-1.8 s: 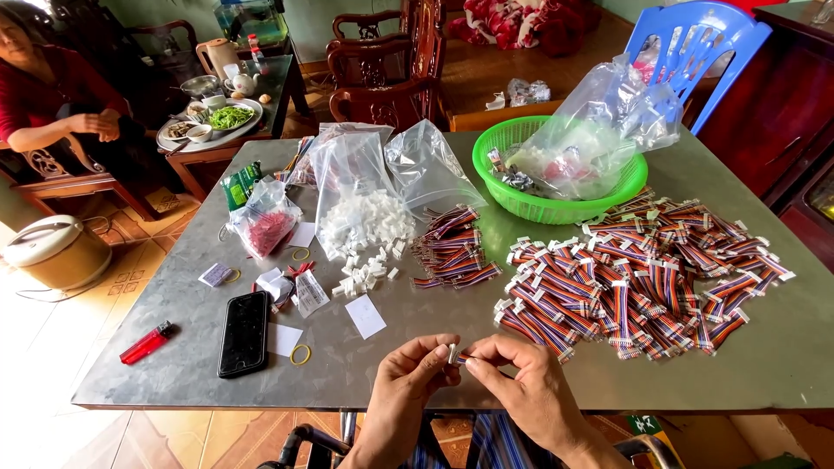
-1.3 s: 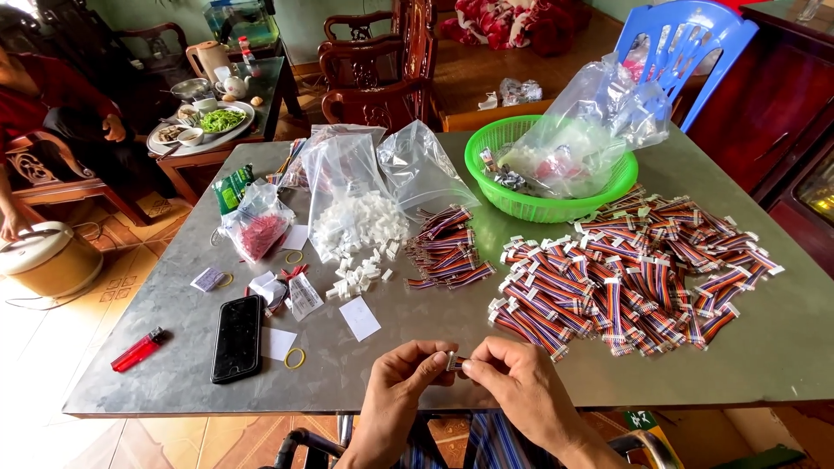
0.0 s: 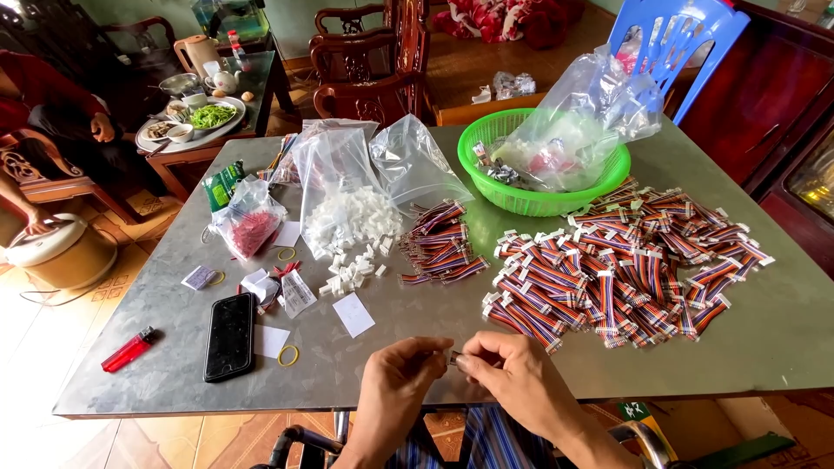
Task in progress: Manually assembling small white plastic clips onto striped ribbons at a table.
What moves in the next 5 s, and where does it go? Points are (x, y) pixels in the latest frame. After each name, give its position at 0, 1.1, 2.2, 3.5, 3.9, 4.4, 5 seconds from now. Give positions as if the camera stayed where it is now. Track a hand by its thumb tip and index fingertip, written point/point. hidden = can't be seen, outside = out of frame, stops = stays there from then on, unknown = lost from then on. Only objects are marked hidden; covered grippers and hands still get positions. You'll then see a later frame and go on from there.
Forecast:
striped ribbon cable: (461, 360) (450, 362) hidden (502, 314) (496, 316) (503, 326) (503, 326)
small white plastic clip: (452, 357) (441, 358) hidden (488, 309) (480, 311) (475, 317) (475, 317)
striped ribbon cable: hidden hidden hidden hidden (427, 304) (465, 323) (459, 375)
left hand: (445, 359)/(453, 345) (436, 350)/(443, 365) (448, 347)/(449, 367) (455, 328)/(415, 330) (405, 316)/(407, 325) (456, 351)/(459, 354) (460, 357)/(454, 352)
right hand: (460, 359)/(466, 379) (447, 367)/(448, 381) (453, 360)/(451, 375) (490, 326)/(492, 338) (487, 324)/(495, 329) (452, 346)/(450, 351) (447, 361)/(451, 372)

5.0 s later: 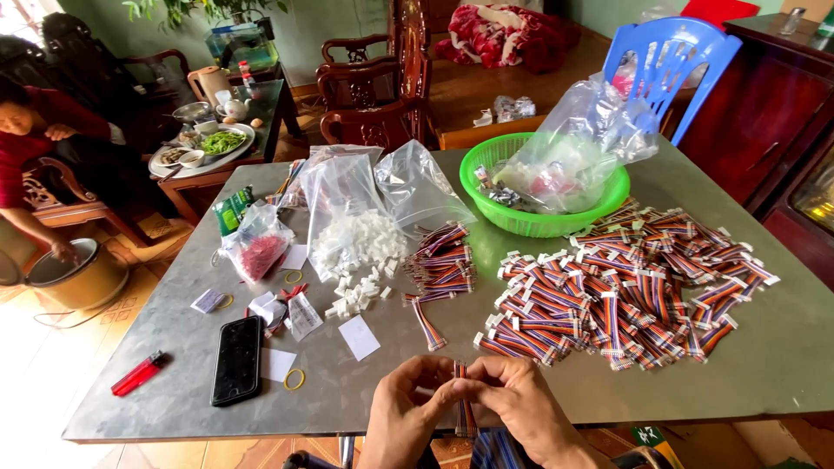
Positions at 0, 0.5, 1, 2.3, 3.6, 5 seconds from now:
striped ribbon cable: (463, 397) (472, 416) (458, 363) (457, 372) (462, 385) (463, 386)
small white plastic clip: hidden hidden hidden (440, 365) (452, 380) (452, 382)
left hand: (464, 379)/(457, 374) (465, 382)/(458, 391) (453, 360)/(448, 360) (433, 363)/(444, 349) (446, 381)/(455, 368) (447, 383)/(455, 371)
right hand: (451, 383)/(455, 395) (457, 394)/(470, 414) (457, 369)/(455, 377) (459, 373)/(454, 385) (466, 383)/(478, 407) (460, 388)/(460, 402)

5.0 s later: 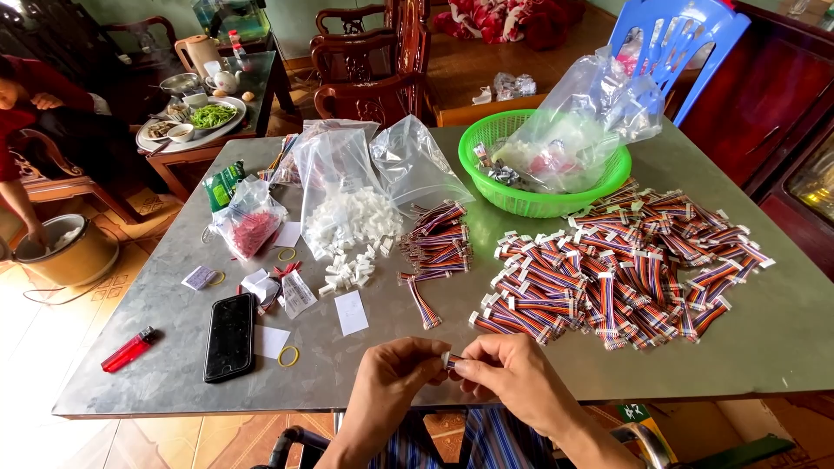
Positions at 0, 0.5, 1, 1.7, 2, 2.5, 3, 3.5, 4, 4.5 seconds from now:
striped ribbon cable: (459, 363) (454, 358) hidden hidden hidden (478, 346) (497, 325) stops
small white plastic clip: (447, 360) (442, 354) hidden hidden hidden (463, 337) (475, 318) stops
striped ribbon cable: (422, 302) (422, 302) (422, 302) (422, 302) (422, 302) (413, 297) (404, 312) (458, 327) (459, 364) (454, 388)
left hand: (442, 361)/(451, 349) (435, 348)/(447, 347) (445, 358)/(450, 371) (442, 349)/(445, 368) (442, 345)/(444, 366) (430, 331)/(425, 324) (397, 336)/(397, 332) (457, 367)/(440, 321) (459, 405)/(448, 338) (451, 361)/(444, 365)
right hand: (456, 366)/(455, 380) (453, 360)/(453, 378) (449, 361)/(450, 378) (446, 360)/(444, 377) (447, 358)/(449, 378) (471, 346)/(474, 366) (493, 318)/(493, 298) (447, 359)/(441, 354) (448, 361)/(451, 363) (441, 370)/(437, 379)

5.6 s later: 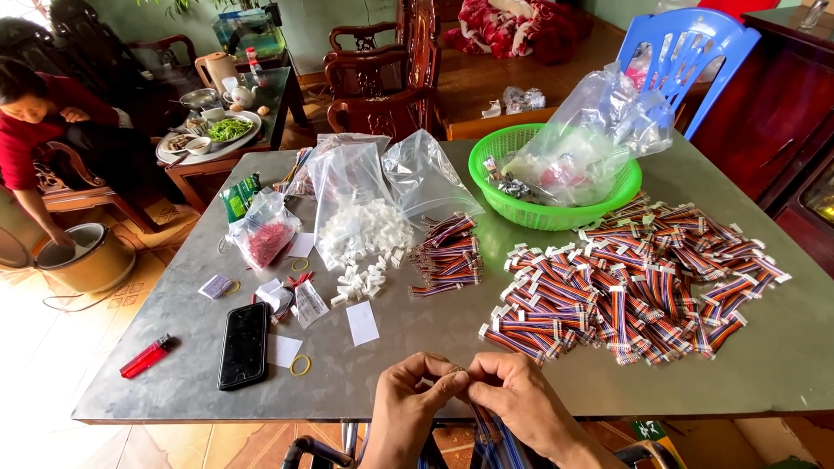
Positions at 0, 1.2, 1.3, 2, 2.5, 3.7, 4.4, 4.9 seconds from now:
striped ribbon cable: (480, 410) (461, 361) (463, 355) (469, 359) (463, 363) (466, 371) stops
left hand: (465, 374)/(457, 382) (379, 296)/(375, 294) (388, 304)/(387, 309) (449, 359)/(452, 347) (442, 353)/(454, 343) (449, 370)/(461, 359) stops
right hand: (461, 387)/(468, 401) (462, 364)/(464, 383) (466, 361)/(466, 374) (472, 362)/(466, 373) (466, 366)/(463, 380) (470, 374)/(477, 395) (465, 372)/(464, 384) (466, 380)/(478, 396)

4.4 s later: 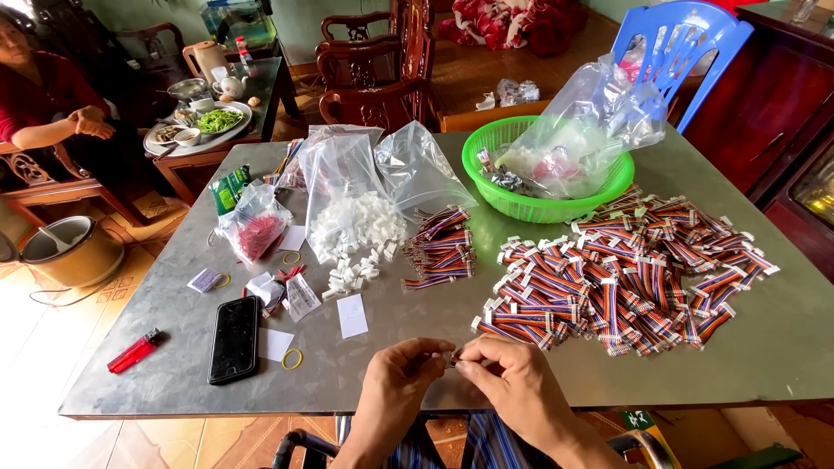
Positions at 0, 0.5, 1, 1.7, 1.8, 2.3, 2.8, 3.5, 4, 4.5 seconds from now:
striped ribbon cable: (459, 361) (464, 364) (464, 366) (456, 364) (452, 365) hidden hidden hidden (502, 325) (498, 331)
small white plastic clip: (451, 356) (450, 360) (451, 366) (444, 360) (445, 361) hidden hidden hidden (484, 318) (481, 325)
left hand: (441, 360)/(455, 353) (446, 359)/(455, 350) (447, 365)/(457, 356) (434, 350)/(450, 346) (439, 354)/(447, 367) (444, 358)/(448, 372) (447, 348)/(448, 369) (444, 342)/(441, 363) (474, 293)/(462, 250) (447, 301)/(444, 301)
right hand: (459, 364)/(458, 375) (460, 371)/(472, 387) (457, 372)/(465, 391) (453, 366)/(452, 379) (450, 366)/(453, 381) (450, 366)/(446, 376) (452, 361)/(452, 377) (451, 362)/(453, 384) (491, 326)/(503, 338) (488, 333)/(495, 328)

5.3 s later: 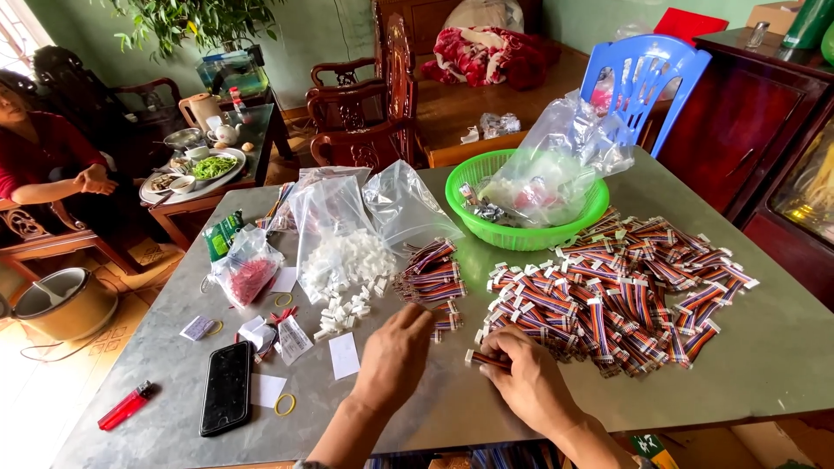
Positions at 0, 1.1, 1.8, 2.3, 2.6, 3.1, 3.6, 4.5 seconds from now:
striped ribbon cable: hidden (446, 368) (450, 426) (440, 393) (439, 384) (438, 384) (442, 388) (446, 399)
small white plastic clip: hidden hidden hidden hidden hidden hidden (425, 383) (436, 397)
striped ribbon cable: (434, 334) (422, 345) stops
left hand: (423, 329)/(437, 321) (447, 406)/(429, 399) (442, 395)/(440, 401) (434, 384)/(430, 394) (432, 384)/(429, 375) (320, 334)/(318, 336) (421, 382)/(429, 379) (431, 393)/(439, 387)
right hand: (483, 372)/(490, 363) (439, 393)/(440, 406) (439, 409)/(439, 419) (436, 399)/(438, 414) (441, 395)/(439, 404) (442, 389)/(444, 406) (446, 391)/(448, 405) (449, 397)/(455, 419)

